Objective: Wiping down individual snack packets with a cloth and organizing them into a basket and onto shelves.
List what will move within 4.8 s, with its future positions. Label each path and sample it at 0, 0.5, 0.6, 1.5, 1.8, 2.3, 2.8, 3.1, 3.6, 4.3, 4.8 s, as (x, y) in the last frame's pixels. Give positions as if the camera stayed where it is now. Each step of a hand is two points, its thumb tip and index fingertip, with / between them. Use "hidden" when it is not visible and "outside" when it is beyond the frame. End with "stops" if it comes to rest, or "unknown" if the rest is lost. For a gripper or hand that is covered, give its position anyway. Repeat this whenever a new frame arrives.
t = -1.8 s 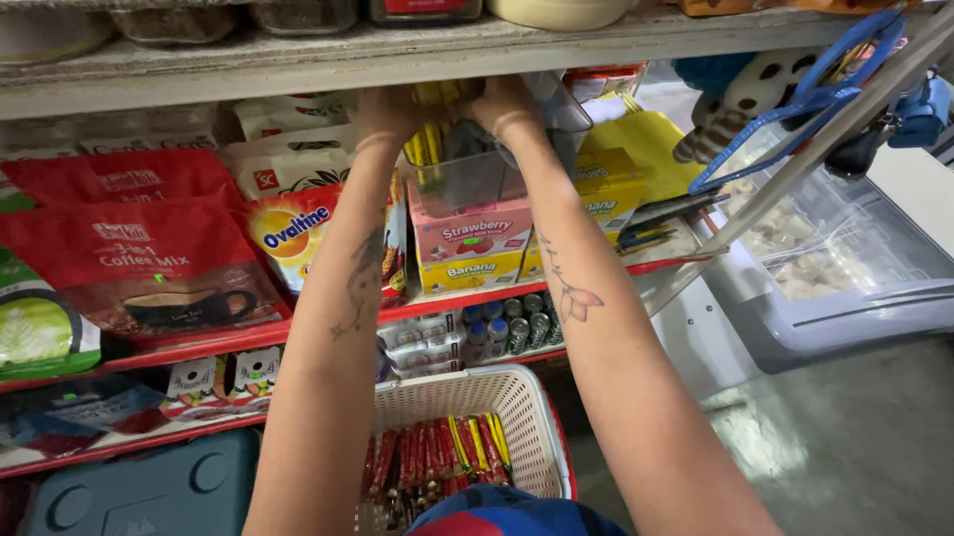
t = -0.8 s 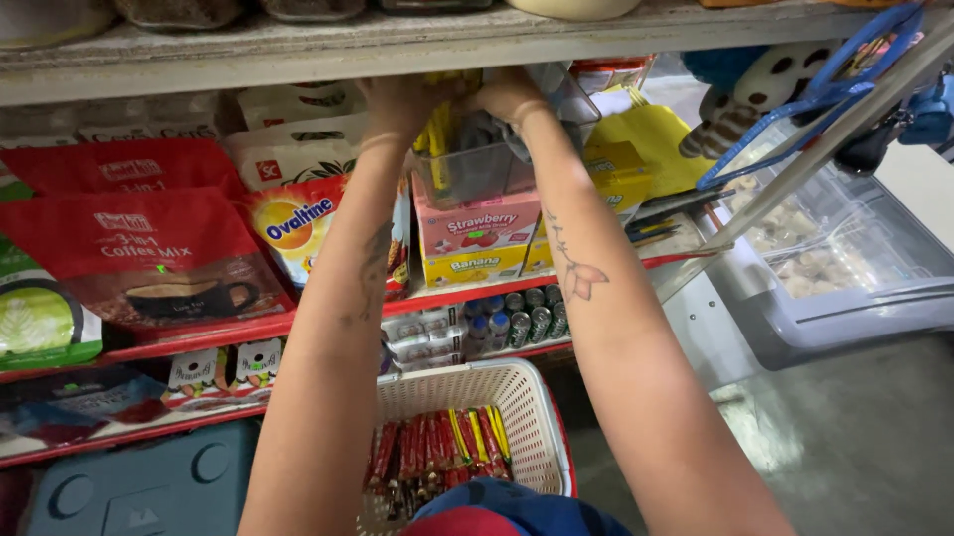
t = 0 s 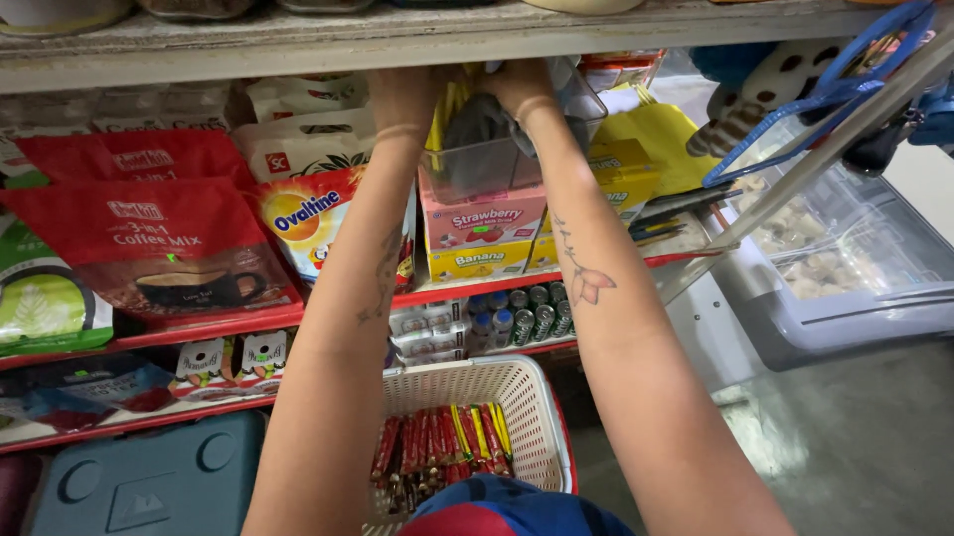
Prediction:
grey cloth: (483, 131) (485, 129) (487, 132) (490, 162) (493, 166) (492, 165) (495, 159) (495, 152) (495, 141) (514, 138) (512, 141)
bunch of yellow stick packets: (447, 113) (446, 125) (444, 126) (440, 91) (440, 91) (439, 88) (433, 86) (435, 81) (432, 77) (465, 97) (461, 101)
left hand: (472, 122)/(454, 104) (463, 143)/(456, 144) (461, 143)/(455, 146) (446, 85)/(482, 85) (469, 130)/(463, 123) (467, 121)/(466, 102) (461, 121)/(459, 101) (461, 119)/(459, 104) (459, 122)/(453, 108) (464, 100)/(458, 87) (465, 100)/(463, 80)
right hand: (468, 89)/(487, 52) (481, 81)/(486, 60) (487, 83)/(484, 69) (481, 105)/(487, 101) (477, 113)/(487, 105) (470, 104)/(482, 98) (468, 101)/(473, 97) (478, 82)/(481, 83) (479, 75)/(483, 74) (506, 82)/(501, 67) (499, 88)/(492, 71)

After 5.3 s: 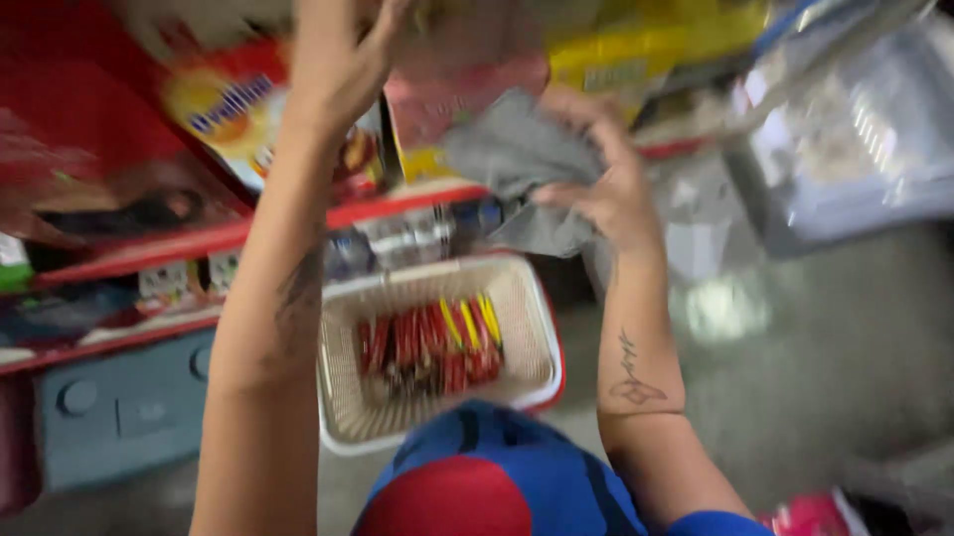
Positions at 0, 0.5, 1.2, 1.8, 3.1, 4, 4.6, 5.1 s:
grey cloth: (522, 167) (565, 394) (503, 379) (514, 373) (505, 379) (520, 413) (526, 402) (527, 406)
bunch of yellow stick packets: (471, 322) (471, 322) (471, 322) (539, 312) (521, 318) (523, 336) (512, 347) (513, 342)
left hand: (408, 2)/(388, 25) (466, 389)/(466, 388) (483, 361)/(476, 353) (503, 347)/(490, 349) (485, 352)/(479, 339) (522, 367)/(499, 355) (497, 356)/(497, 353) (501, 332)/(507, 325)
right hand: (534, 184)/(544, 129) (515, 357)/(518, 359) (501, 351)/(511, 345) (528, 342)/(543, 348) (511, 348)/(527, 345) (513, 383)/(512, 380) (513, 381)/(505, 360) (515, 382)/(503, 329)

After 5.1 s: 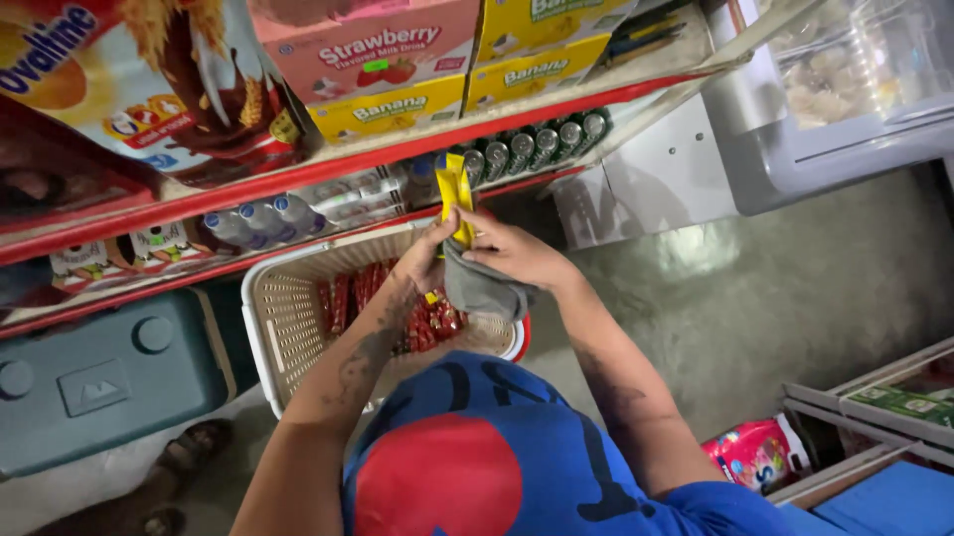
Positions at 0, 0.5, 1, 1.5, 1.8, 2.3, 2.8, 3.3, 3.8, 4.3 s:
grey cloth: (484, 286) (495, 211) (538, 166) (571, 134) (557, 134) (532, 230) (651, 171) (716, 165) (725, 141) (767, 141)
bunch of yellow stick packets: (455, 201) (494, 227) (505, 236) (523, 192) (510, 175) (554, 202) (655, 156) (705, 176) (704, 162) (719, 139)
left hand: (457, 217)/(466, 212) (491, 244)/(481, 230) (528, 245)/(514, 239) (540, 228)/(537, 246) (527, 212)/(526, 214) (543, 261)/(524, 253) (647, 218)/(659, 219) (750, 193)/(736, 207) (762, 191)/(743, 190) (758, 174)/(747, 183)
right hand: (472, 263)/(457, 209) (465, 214)/(523, 166) (525, 164)/(552, 139) (582, 124)/(564, 135) (574, 143)/(539, 150) (542, 210)/(557, 195) (683, 158)/(673, 165) (738, 141)/(736, 132) (742, 133)/(767, 77) (797, 126)/(761, 123)

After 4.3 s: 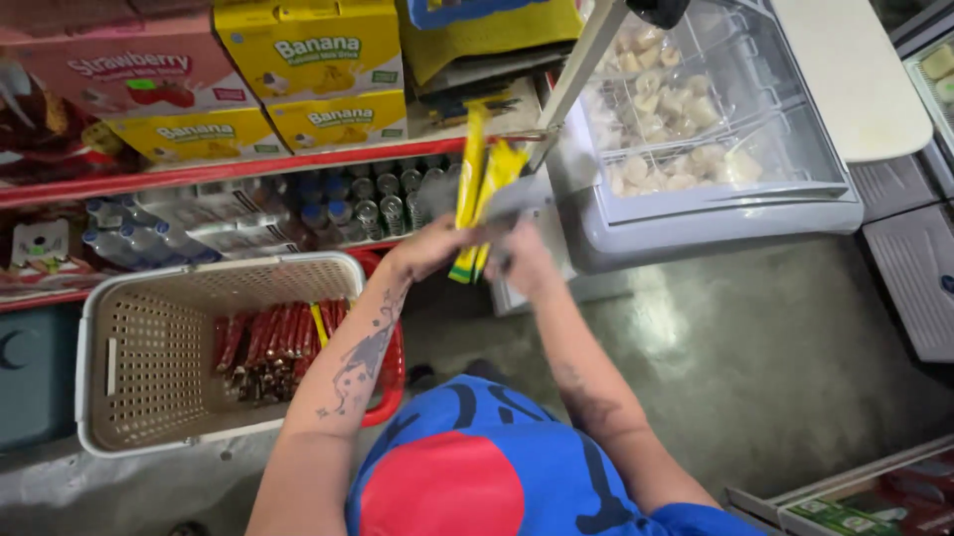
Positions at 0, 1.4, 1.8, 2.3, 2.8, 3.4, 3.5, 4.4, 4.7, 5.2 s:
grey cloth: (507, 205) (504, 220) (516, 215) (482, 218) (503, 190) (482, 177) (490, 167) (522, 236) (503, 257) (508, 253)
bunch of yellow stick packets: (480, 201) (502, 193) (493, 185) (475, 264) (460, 192) (456, 201) (466, 219) (447, 191) (453, 198) (467, 201)
left hand: (488, 231)/(492, 240) (470, 237)/(468, 201) (457, 219)/(451, 198) (524, 259)/(501, 237) (475, 196)/(472, 198) (473, 205)/(476, 207) (476, 218)/(474, 227) (474, 184)/(470, 195) (468, 168)/(473, 179) (457, 178)/(454, 176)
right hand: (523, 194)/(507, 190) (548, 170)/(524, 164) (524, 182)/(518, 175) (499, 195)/(503, 199) (491, 203)/(517, 163) (472, 199)/(481, 176) (495, 191)/(500, 169) (501, 189)/(506, 191) (462, 218)/(470, 213) (468, 204)/(477, 194)

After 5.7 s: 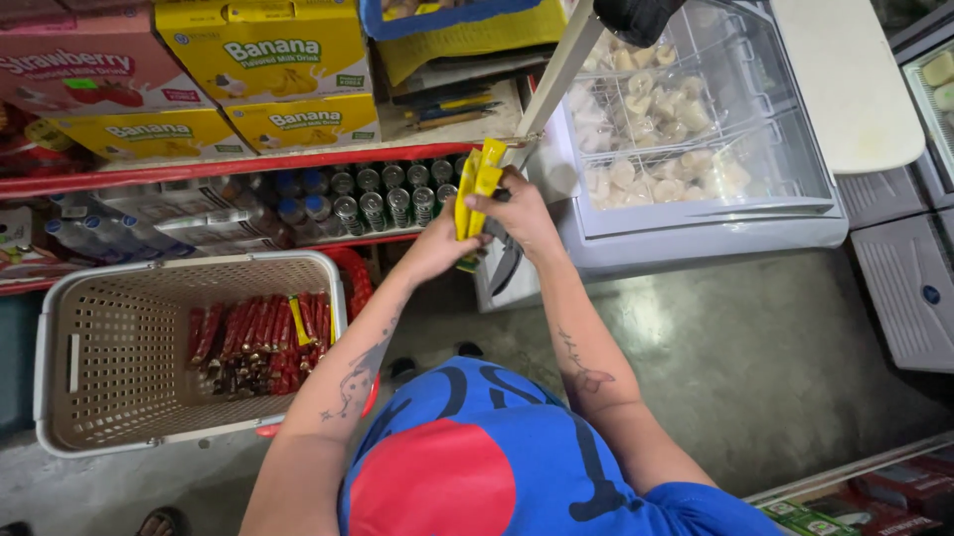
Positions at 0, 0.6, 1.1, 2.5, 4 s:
grey cloth: (507, 253) (482, 155) (456, 186) (466, 185) (438, 278)
bunch of yellow stick packets: (475, 197) (463, 207) (488, 189) (438, 209) (386, 227)
left hand: (489, 243)/(468, 211) (484, 239)/(475, 229) (468, 246)/(470, 232) (454, 244)/(452, 252) (415, 206)/(352, 160)
right hand: (464, 201)/(478, 183) (455, 171)/(475, 163) (426, 210)/(446, 191) (472, 145)/(476, 141) (411, 260)/(410, 225)

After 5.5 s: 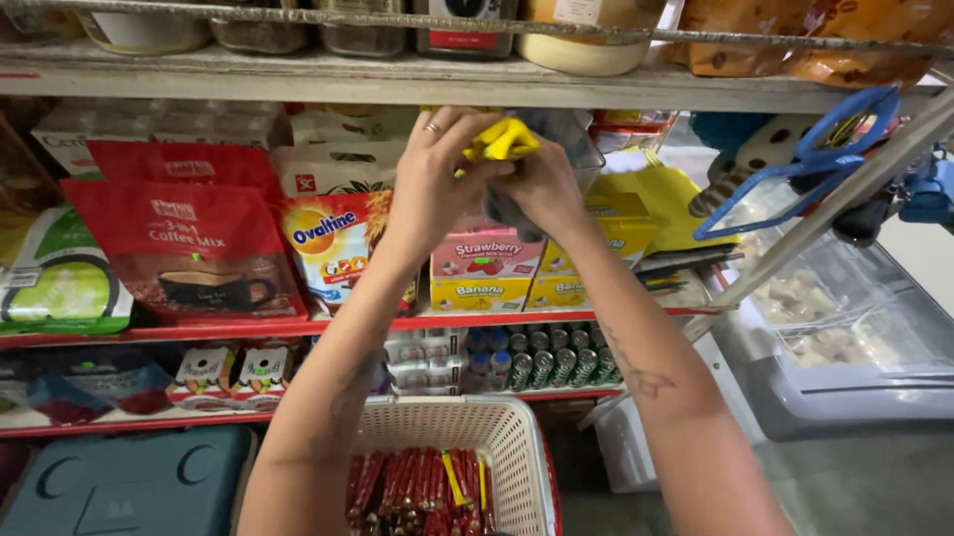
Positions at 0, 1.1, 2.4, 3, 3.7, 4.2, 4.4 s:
bunch of yellow stick packets: (492, 146) (460, 140) (461, 134) (462, 138) (464, 139) (468, 144) (471, 178)
left hand: (514, 171)/(503, 122) (468, 140)/(452, 127) (465, 161)/(456, 158) (469, 165)/(461, 168) (467, 170)/(459, 169) (473, 170)/(462, 171) (469, 168)/(471, 159)
right hand: (484, 180)/(498, 149) (464, 161)/(487, 143) (471, 151)/(491, 156) (468, 155)/(488, 152) (474, 153)/(498, 145) (486, 151)/(490, 147) (508, 149)/(501, 140)

